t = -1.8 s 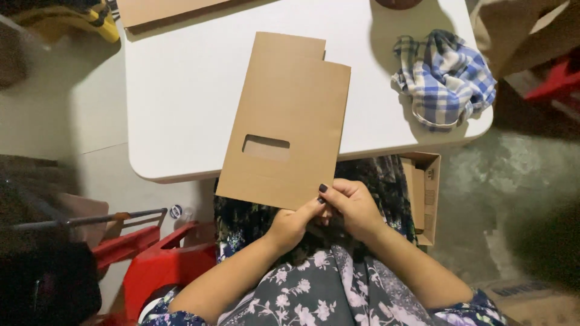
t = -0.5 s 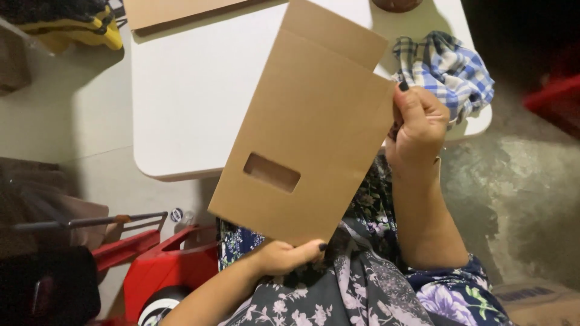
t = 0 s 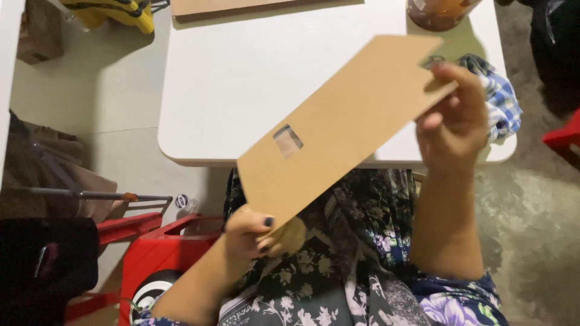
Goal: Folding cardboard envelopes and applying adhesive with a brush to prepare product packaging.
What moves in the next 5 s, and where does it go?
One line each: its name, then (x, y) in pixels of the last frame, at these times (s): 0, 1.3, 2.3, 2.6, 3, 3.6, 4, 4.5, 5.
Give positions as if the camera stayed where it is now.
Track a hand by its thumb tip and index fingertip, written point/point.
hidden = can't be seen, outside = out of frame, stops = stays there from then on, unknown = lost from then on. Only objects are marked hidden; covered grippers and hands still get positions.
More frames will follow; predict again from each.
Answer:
folded brown window envelope: (337, 131) (339, 202) (330, 205) (323, 207) (326, 206) (330, 232) (332, 161) (331, 107) (330, 106)
left hand: (272, 225)/(267, 245) (323, 181)/(320, 176) (295, 187)/(284, 190) (299, 190)/(297, 176) (298, 186)/(301, 185) (227, 303)/(271, 254) (279, 173)/(274, 134) (304, 132)/(273, 83) (333, 122)/(325, 76)
right hand: (434, 121)/(436, 77) (395, 174)/(396, 173) (394, 185)/(374, 176) (347, 183)/(343, 184) (349, 180)/(345, 186) (384, 227)/(379, 217) (371, 182)/(370, 182) (380, 98)/(405, 59) (344, 117)/(347, 88)

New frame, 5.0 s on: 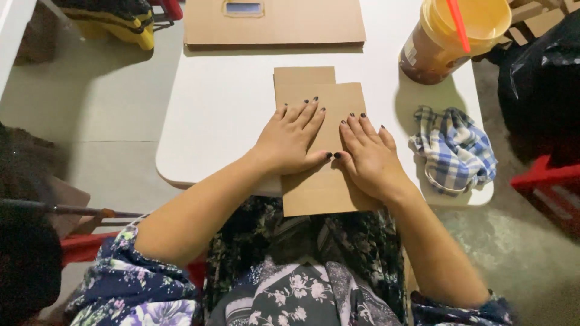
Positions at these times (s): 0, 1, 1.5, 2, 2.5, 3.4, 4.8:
folded brown window envelope: (326, 140) (315, 116) (313, 119) (318, 119) (316, 119) (327, 124) (338, 125)
left hand: (329, 156)/(323, 113) (289, 88)/(287, 65) (287, 134)/(287, 107) (287, 165)/(290, 136) (278, 87)/(290, 68) (286, 86)/(292, 65) (298, 111)/(280, 85)
right hand: (339, 152)/(343, 125) (323, 96)/(341, 69) (324, 96)/(343, 69) (325, 96)/(344, 70) (326, 100)/(345, 72) (273, 191)/(263, 171) (289, 203)/(278, 195)

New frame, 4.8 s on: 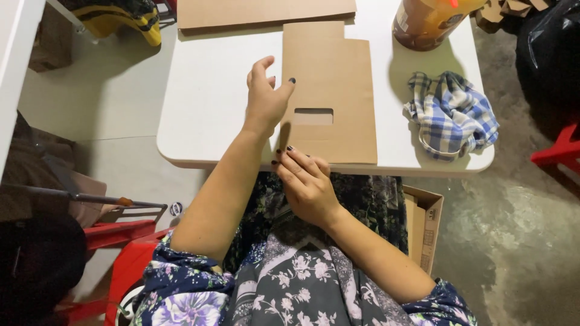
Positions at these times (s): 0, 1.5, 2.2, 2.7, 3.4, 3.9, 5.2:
folded brown window envelope: (328, 95) (325, 176) (331, 163) (333, 162) (307, 107) (316, 119) (320, 202)
left hand: (290, 86)/(271, 62) (316, 154)/(297, 167) (275, 147)/(246, 150) (270, 133)/(248, 144) (251, 105)/(259, 110) (326, 181)/(337, 165) (312, 183)/(307, 183)
right hand: (282, 173)/(270, 166) (333, 133)/(337, 153) (376, 110)/(379, 125) (380, 103)/(377, 118) (372, 107)/(372, 138) (365, 89)/(369, 65) (334, 180)/(329, 185)

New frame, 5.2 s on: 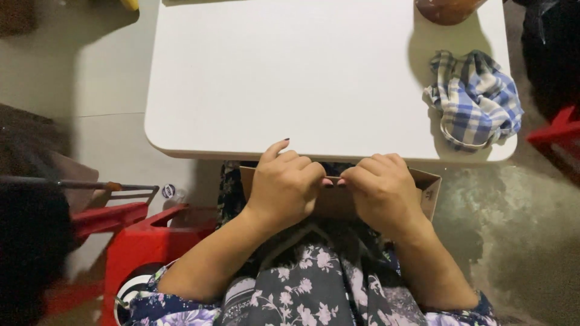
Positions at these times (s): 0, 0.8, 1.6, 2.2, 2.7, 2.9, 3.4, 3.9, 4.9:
folded brown window envelope: (333, 199) (324, 198) (327, 202) (326, 195) (330, 139) (326, 106) (322, 93) (316, 94) (327, 72)
left hand: (325, 179)/(319, 178) (286, 174)/(278, 176) (261, 183)/(261, 177) (250, 162)/(258, 165) (230, 218)/(237, 212) (253, 154)/(258, 156) (303, 170)/(312, 143) (263, 158)/(271, 151) (350, 155)/(356, 147)
right hand: (348, 175)/(343, 180) (360, 177)/(356, 182) (409, 179)/(401, 181) (418, 185)/(403, 183) (448, 168)/(451, 167) (398, 136)/(391, 141) (341, 153)/(339, 140) (369, 138)/(377, 126) (358, 128)/(359, 123)

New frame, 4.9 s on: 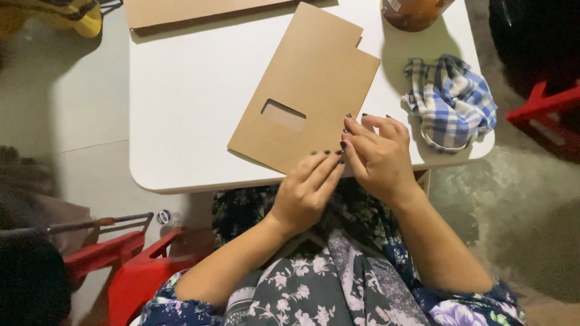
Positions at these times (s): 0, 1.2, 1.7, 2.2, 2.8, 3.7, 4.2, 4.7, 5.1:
folded brown window envelope: (306, 92) (287, 153) (303, 174) (332, 161) (437, 206) (396, 206) hidden hidden hidden
blue and white checked cloth: (450, 103) (450, 103) (450, 103) (450, 103) (450, 103) (418, 95) (392, 107) (444, 85) (444, 85)
bunch of flat brown envelope sheets: (204, 9) (204, 9) (204, 9) (204, 9) (204, 9) (204, 9) (204, 9) outside outside
left hand: (338, 175)/(343, 165) (367, 167)/(361, 177) (353, 121)/(347, 131) (361, 101)/(356, 117) (428, 118)/(461, 86) (411, 125)/(417, 108) (298, 58)/(282, 8) (127, 15)/(110, 12) (129, 18)/(123, 12)
right hand: (343, 143)/(343, 137) (371, 196)/(364, 201) (370, 203)/(366, 201) (431, 194)/(421, 194) (466, 246)/(463, 234) (433, 230)/(437, 222) (369, 146)/(375, 108) (350, 56)/(342, 39) outside/(320, 9)

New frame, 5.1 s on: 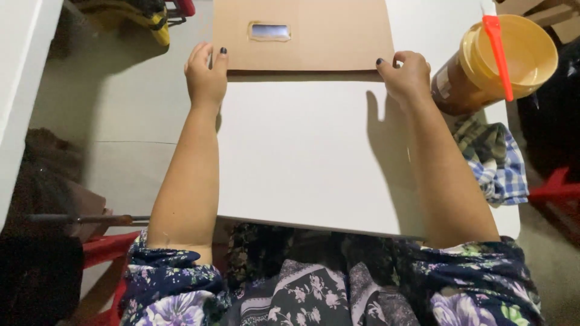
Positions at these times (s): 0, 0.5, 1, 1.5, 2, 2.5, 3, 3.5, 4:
bunch of flat brown envelope sheets: (304, 23) (308, 25) (299, 65) (325, 162) (338, 169) (345, 166) (359, 168) (357, 184) (363, 190)
left hand: (221, 52)/(215, 45) (228, 67)/(228, 73) (212, 126)/(198, 121) (228, 211)/(229, 218) (227, 214)/(230, 219) (226, 221)/(231, 217) (225, 221)/(250, 219) (223, 211)/(234, 198) (219, 209)/(237, 199)
right hand: (381, 61)/(388, 76) (391, 56)/(400, 59) (391, 117)/(408, 105) (421, 216)/(427, 190) (429, 230)/(440, 205) (436, 217)/(441, 203) (439, 219)/(441, 191) (447, 222)/(442, 202) (452, 228)/(450, 208)

